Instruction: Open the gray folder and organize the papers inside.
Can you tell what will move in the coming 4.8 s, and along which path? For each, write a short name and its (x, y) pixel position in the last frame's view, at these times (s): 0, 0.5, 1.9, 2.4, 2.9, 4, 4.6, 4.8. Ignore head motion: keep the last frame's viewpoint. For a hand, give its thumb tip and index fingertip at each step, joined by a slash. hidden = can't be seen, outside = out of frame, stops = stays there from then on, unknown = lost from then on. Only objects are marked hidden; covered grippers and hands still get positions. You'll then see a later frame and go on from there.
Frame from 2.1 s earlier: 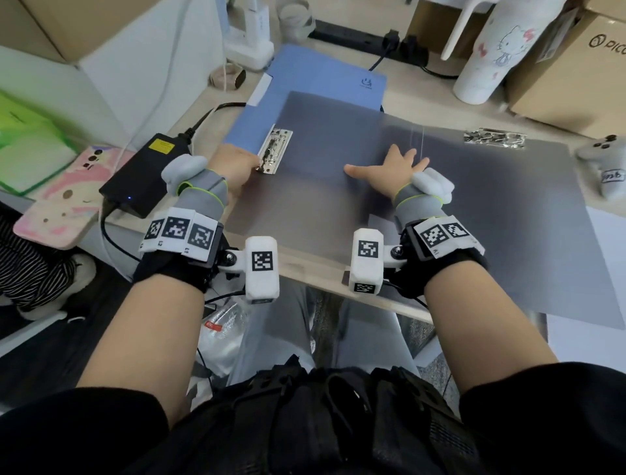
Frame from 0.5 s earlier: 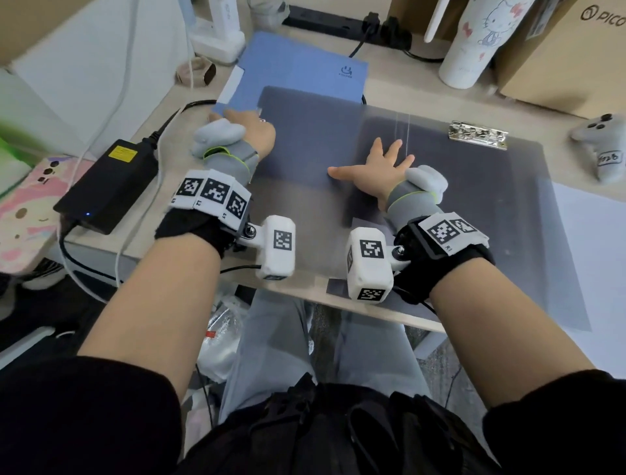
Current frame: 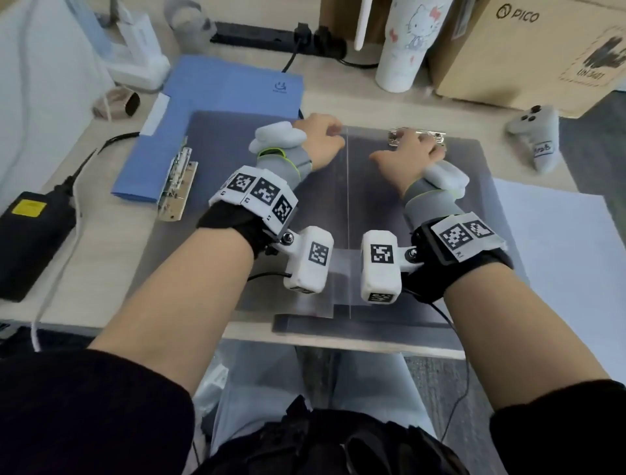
gray clip folder: (337, 215) (327, 223) (339, 210) (348, 233) stops
bunch of white paper sheets: (565, 269) (565, 269) (565, 269) (565, 269) (565, 269) (542, 279) (539, 267) (556, 257)
left hand: (337, 140)/(338, 128) (380, 130)/(384, 136) (433, 141)/(449, 132) (422, 148)/(452, 120) (447, 218)/(471, 186) (549, 278)/(555, 264) (536, 273)/(543, 265) (572, 266)/(561, 273)
right hand: (376, 159)/(395, 141) (393, 169)/(441, 147) (405, 176)/(442, 147) (414, 175)/(430, 154) (483, 192)/(482, 180) (599, 297)/outside (592, 299)/outside (619, 293)/(616, 278)

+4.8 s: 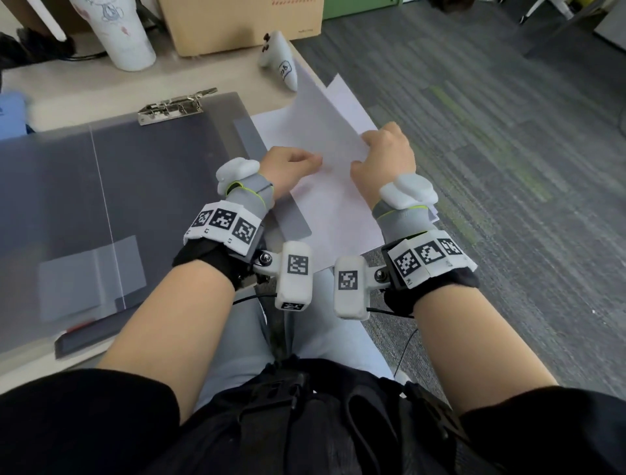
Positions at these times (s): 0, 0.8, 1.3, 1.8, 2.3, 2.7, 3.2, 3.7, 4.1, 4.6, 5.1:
bunch of white paper sheets: (331, 157) (324, 144) (327, 160) (284, 83) (143, 42) (117, 62) (102, 76) (185, 189) (191, 196) (181, 190) (182, 191)
left hand: (325, 159)/(326, 168) (322, 146)/(322, 155) (309, 138)/(320, 138) (253, 138)/(250, 122) (19, 51)/(14, 56) outside/(19, 62) (4, 87)/(7, 113) (113, 193)/(131, 170) (113, 201)/(130, 181) (110, 186)/(126, 185) (115, 193)/(131, 188)
right hand: (364, 163)/(363, 152) (355, 149)/(362, 122) (373, 167)/(361, 156) (392, 88)/(368, 37) (247, 95)/(251, 104) (198, 108)/(211, 106) (189, 93)/(198, 94) (258, 157)/(258, 136) (271, 165)/(267, 142) (257, 152)/(256, 137) (259, 160)/(257, 153)

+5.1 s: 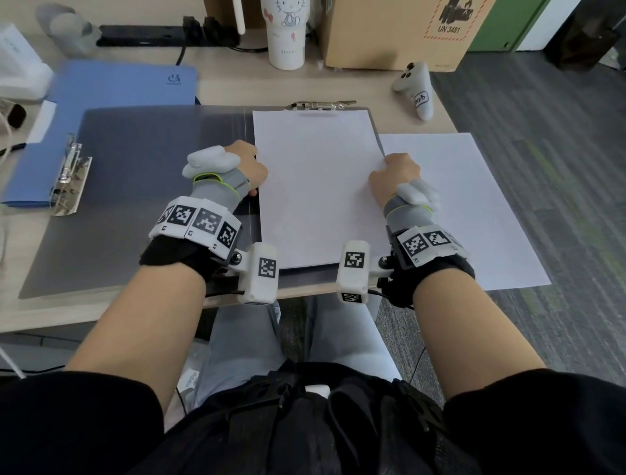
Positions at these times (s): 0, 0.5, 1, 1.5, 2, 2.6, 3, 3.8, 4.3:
left hand: (255, 171)/(264, 170) (275, 159)/(271, 122) (301, 154)/(276, 120) (302, 153)/(276, 120) (303, 67)/(304, 70) (289, 99)/(285, 102) (287, 107)/(285, 111) (301, 131)/(285, 104) (335, 175)/(325, 166)
right hand: (384, 176)/(380, 169) (351, 160)/(354, 158) (320, 135)/(350, 120) (312, 127)/(342, 93) (305, 127)/(318, 93) (302, 131)/(318, 101) (302, 131)/(318, 101) (301, 132)/(316, 103) (353, 161)/(352, 151)

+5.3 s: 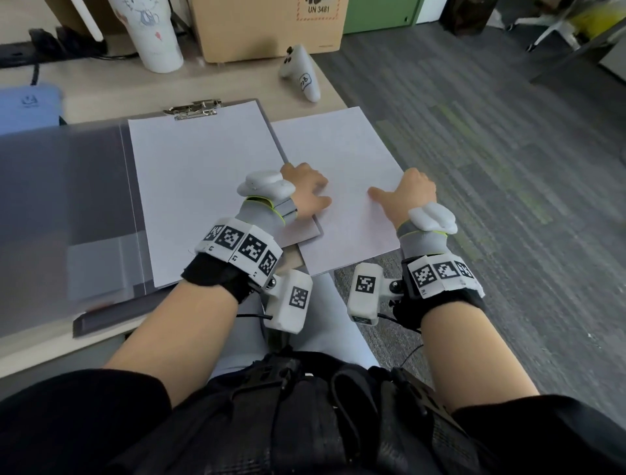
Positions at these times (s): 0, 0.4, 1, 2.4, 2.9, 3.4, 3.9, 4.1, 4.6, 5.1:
bunch of white paper sheets: (350, 186) (347, 179) (330, 148) (329, 149) (218, 65) (129, 98) (25, 137) (28, 174) (22, 220) (14, 234)
left hand: (328, 196)/(323, 185) (326, 189)/(327, 180) (331, 155)/(334, 159) (323, 130)/(325, 124) (146, 76)/(147, 101) (54, 162)/(79, 160) outside outside outside outside
right hand: (371, 188)/(402, 184) (393, 177)/(390, 166) (332, 178)/(342, 169) (375, 171)/(382, 148) (292, 96)/(298, 54) (181, 134)/(184, 135) (85, 141)/(96, 117) (85, 167)/(92, 147) (77, 202)/(83, 189) (63, 212)/(82, 191)

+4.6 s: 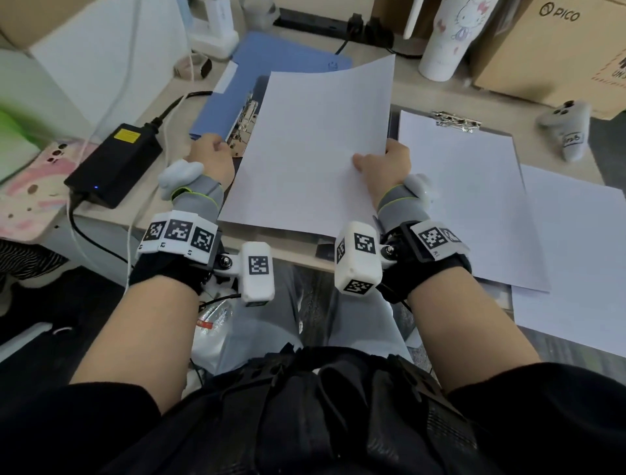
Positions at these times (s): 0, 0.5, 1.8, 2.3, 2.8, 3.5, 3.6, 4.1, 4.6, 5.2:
gray clip folder: (391, 181) (391, 181) (391, 181) (391, 181) (391, 181) (391, 181) (391, 181) (383, 185) (384, 185) (379, 189)
bunch of white paper sheets: (311, 152) (299, 158) (301, 158) (305, 157) (302, 158) stops
left hand: (218, 145)/(231, 146) (223, 169)/(226, 149) (224, 163)/(220, 144) (261, 124)/(248, 115) (242, 104)/(243, 91) (227, 128)/(221, 146) (226, 127)/(219, 148) (232, 126)/(229, 142) (234, 152)/(231, 154) (245, 165)/(230, 141)
right hand: (357, 158)/(362, 149) (340, 160)/(355, 150) (332, 165)/(357, 139) (323, 168)/(347, 141) (324, 168)/(345, 143) (327, 171)/(344, 142) (327, 171)/(342, 141) (325, 170)/(343, 140) (324, 170)/(342, 140) (321, 165)/(339, 142)

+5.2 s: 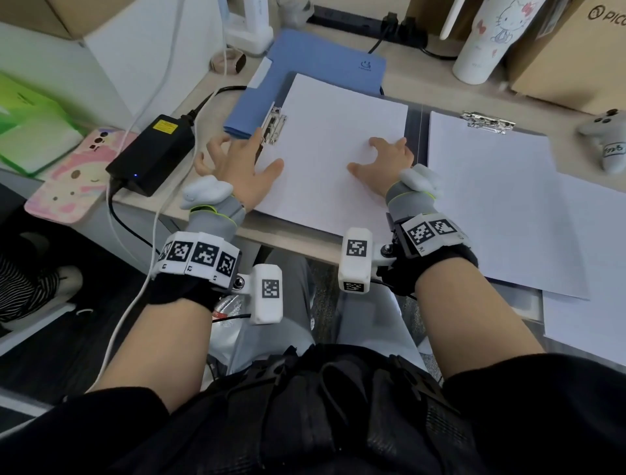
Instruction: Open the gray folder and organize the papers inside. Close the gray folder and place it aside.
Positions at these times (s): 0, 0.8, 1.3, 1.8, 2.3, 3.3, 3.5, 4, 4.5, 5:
gray clip folder: (411, 191) (423, 209) (544, 156) (516, 185) (487, 192) (432, 118) (386, 100) (324, 81) (318, 82) (318, 84)
bunch of white paper sheets: (499, 199) (499, 199) (499, 199) (528, 273) hidden hidden hidden hidden hidden hidden
bunch of white paper sheets: (331, 155) (412, 160) hidden hidden hidden hidden hidden hidden hidden hidden
left hand: (277, 161)/(263, 136) (491, 86)/(402, 27) outside/(593, 100) (563, 245)/(563, 200) (484, 209)/(478, 167) (352, 136)/(368, 104) (306, 119)/(330, 89) (258, 86)/(272, 65) (256, 89)/(270, 74) (292, 109)/(300, 92)
right hand: (351, 164)/(369, 142) (362, 182)/(393, 99) (564, 171)/(572, 135) outside (586, 247)/(604, 236) (494, 146)/(502, 153) (440, 127)/(455, 128) (361, 113)/(381, 113) (351, 116)/(358, 114) (372, 120)/(366, 119)

